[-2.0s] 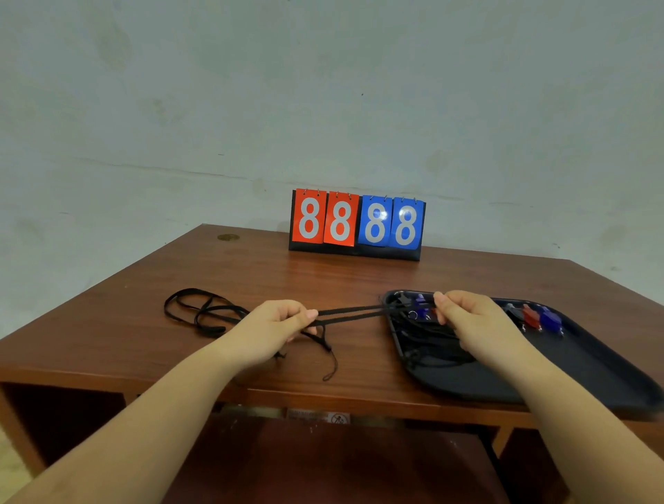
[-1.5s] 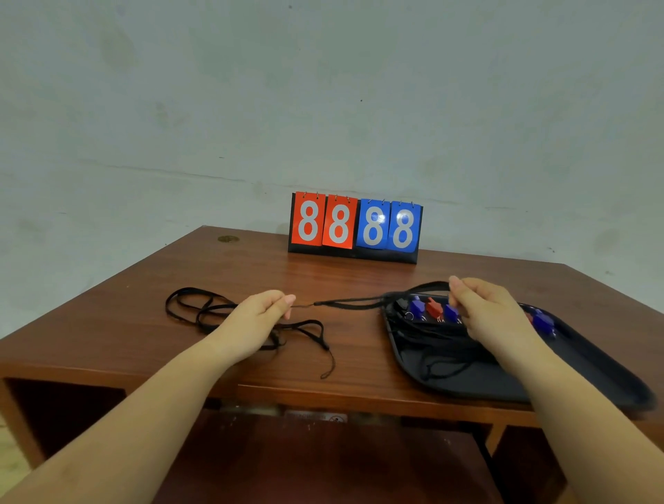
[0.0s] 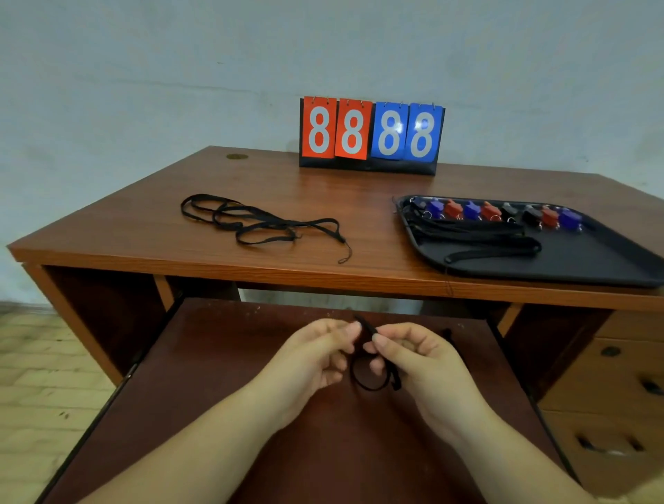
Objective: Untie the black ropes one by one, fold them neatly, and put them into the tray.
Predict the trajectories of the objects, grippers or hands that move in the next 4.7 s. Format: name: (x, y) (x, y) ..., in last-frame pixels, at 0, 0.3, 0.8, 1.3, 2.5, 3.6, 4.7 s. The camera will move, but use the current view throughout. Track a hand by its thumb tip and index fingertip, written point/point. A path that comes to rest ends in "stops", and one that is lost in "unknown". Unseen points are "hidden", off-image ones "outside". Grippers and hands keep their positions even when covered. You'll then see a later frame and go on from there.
black rope: (376, 353) (372, 381) (348, 373) (361, 373) (366, 409) (367, 415) (369, 347)
left hand: (358, 327)/(363, 333) (361, 328)/(383, 329) (294, 285)/(310, 298) (269, 294)/(268, 320) (368, 339)/(377, 323) (364, 339)/(372, 332) (298, 307)/(300, 305)
right hand: (374, 340)/(371, 333) (365, 350)/(366, 342) (369, 365)/(371, 392) (420, 356)/(420, 366) (387, 343)/(372, 329) (363, 370)/(371, 340) (429, 344)/(425, 331)

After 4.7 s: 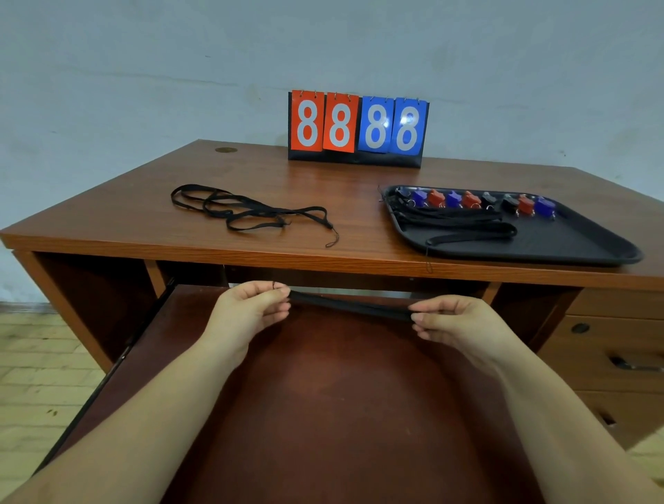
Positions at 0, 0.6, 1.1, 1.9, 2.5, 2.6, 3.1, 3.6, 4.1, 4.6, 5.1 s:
black rope: (351, 307) (400, 242) (505, 214) (463, 213) (459, 230) stops
black rope: (268, 211) (268, 211) (268, 211) (268, 211) (268, 211) (268, 211) (255, 208) (333, 205) (320, 163) (343, 304) (314, 380)
left hand: (288, 289)/(289, 286) (315, 249)/(315, 245) (440, 205)/(438, 207) (410, 214)/(407, 212) (324, 199)/(319, 197) (307, 210)/(302, 206) (314, 214)/(326, 194) (305, 195)/(310, 214) (286, 127)/(295, 154) (330, 289)/(329, 315) (353, 326)/(363, 286)
right hand: (412, 320)/(408, 308) (469, 252)/(470, 242) (545, 228)/(547, 226) (506, 231)/(509, 224) (447, 216)/(446, 203) (409, 213)/(408, 201) (316, 213)/(322, 214) (379, 198)/(372, 197) (429, 182)/(423, 181) (374, 291)/(371, 286) (356, 315)/(347, 301)

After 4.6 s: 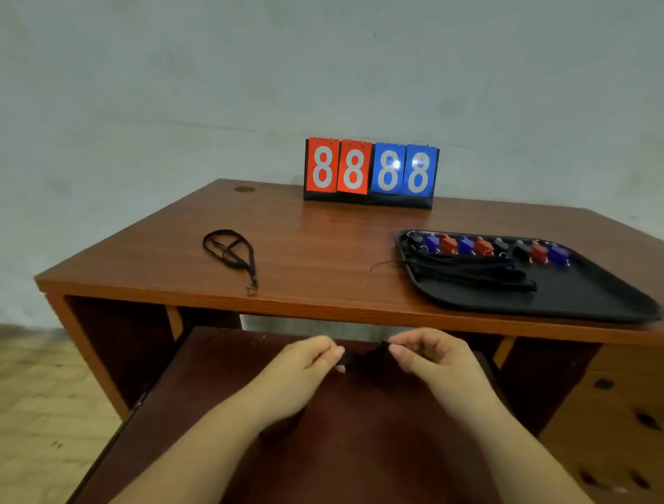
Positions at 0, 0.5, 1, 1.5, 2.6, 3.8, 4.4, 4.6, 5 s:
black rope: (358, 358) (328, 440) (332, 429) (339, 427) (359, 377) (376, 370) (375, 403) (376, 404) (374, 411)
left hand: (345, 344)/(344, 370) (368, 384)/(378, 342) (358, 365)/(367, 359) (343, 343)/(359, 352) (325, 351)/(323, 362) (354, 373)/(354, 388) (362, 371)/(366, 361) (366, 374)/(373, 351) (359, 368)/(360, 364)
right hand: (389, 348)/(386, 343) (371, 372)/(363, 358) (360, 376)/(360, 347) (358, 370)/(346, 395) (395, 370)/(396, 390) (400, 348)/(403, 333) (372, 372)/(367, 354) (368, 376)/(369, 359) (362, 385)/(363, 363)

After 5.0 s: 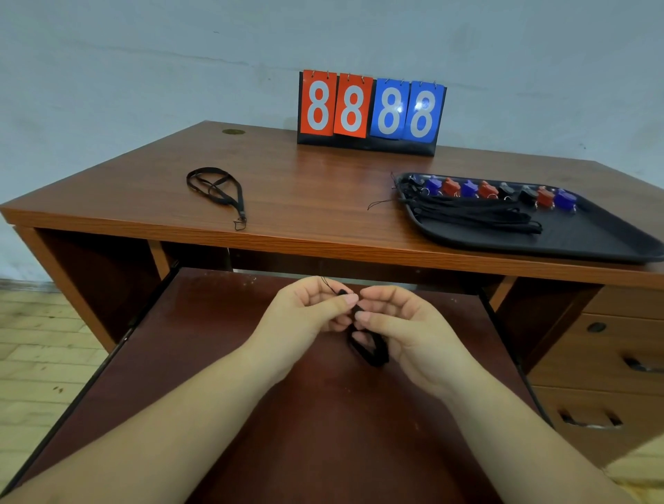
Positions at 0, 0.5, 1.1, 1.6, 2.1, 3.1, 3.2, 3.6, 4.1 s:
black rope: (368, 343) (348, 300) (352, 304) (385, 259) (478, 219) stops
black rope: (217, 189) (217, 189) (217, 189) (217, 189) (217, 189) (217, 189) (217, 189) (217, 180) (232, 202)
left hand: (354, 301)/(355, 297) (304, 278)/(308, 275) (293, 269)/(295, 264) (310, 244)/(311, 239) (415, 211)/(408, 209) (262, 189)/(242, 166) (229, 195)/(213, 170) (229, 200)/(239, 175) (267, 210)/(270, 219)
right hand: (356, 317)/(358, 295) (389, 319)/(388, 311) (405, 341)/(396, 324) (460, 272)/(449, 257) (542, 227)/(543, 220) (381, 199)/(385, 195) (318, 206)/(322, 199) (237, 205)/(250, 206) (299, 203)/(295, 207)

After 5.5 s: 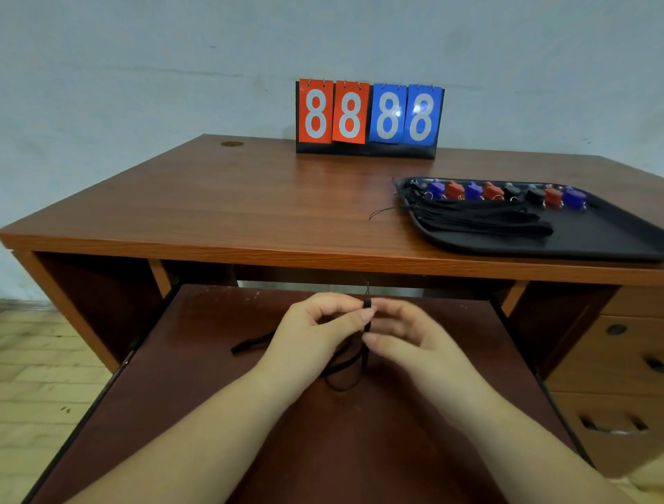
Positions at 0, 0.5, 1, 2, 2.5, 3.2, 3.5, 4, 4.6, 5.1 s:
black rope: (348, 362) (360, 370) (389, 340) (367, 317) (349, 323) (371, 388) (383, 408) (387, 408) (410, 412) (366, 298)
left hand: (369, 311)/(375, 306) (327, 272)/(342, 277) (320, 299)/(317, 310) (368, 313)/(367, 318) (327, 289)/(329, 298) (374, 316)/(381, 319) (375, 319)/(375, 311) (384, 327)/(387, 301) (362, 317)/(370, 313) (294, 282)/(301, 276)
right hand: (361, 336)/(363, 299) (378, 319)/(366, 326) (408, 344)/(402, 341) (363, 340)/(355, 336) (408, 322)/(404, 321) (411, 302)/(417, 271) (389, 323)/(386, 296) (390, 323)/(385, 304) (380, 340)/(372, 312) (432, 307)/(425, 299)

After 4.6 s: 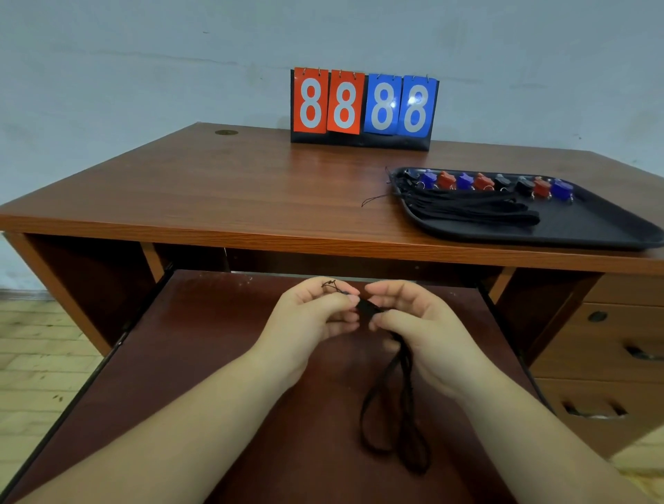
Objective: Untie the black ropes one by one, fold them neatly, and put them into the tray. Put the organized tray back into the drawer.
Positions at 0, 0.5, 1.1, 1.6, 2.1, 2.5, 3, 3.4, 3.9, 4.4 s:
black rope: (397, 390) (356, 282) (450, 226) (472, 228) (470, 229) (470, 229) (400, 252) (313, 308) (269, 426) (274, 432)
black plastic tray: (523, 208) (523, 208) (523, 208) (523, 208) (523, 208) (511, 207) (464, 223) (399, 275) (344, 399) (344, 396)
left hand: (352, 299)/(360, 295) (286, 266)/(293, 260) (379, 220)/(382, 215) (422, 211)/(421, 208) (412, 195)/(399, 208) (406, 194)/(394, 207) (327, 220)/(328, 227) (196, 267)/(201, 274) (145, 384)/(146, 388) (177, 389)/(173, 384)
right hand: (369, 322)/(361, 294) (420, 290)/(413, 282) (529, 217)/(530, 211) (537, 229)/(543, 224) (595, 203)/(595, 197) (604, 206)/(604, 194) (609, 237)/(603, 225) (587, 290)/(612, 274) (528, 412)/(549, 404) (499, 397)/(504, 383)

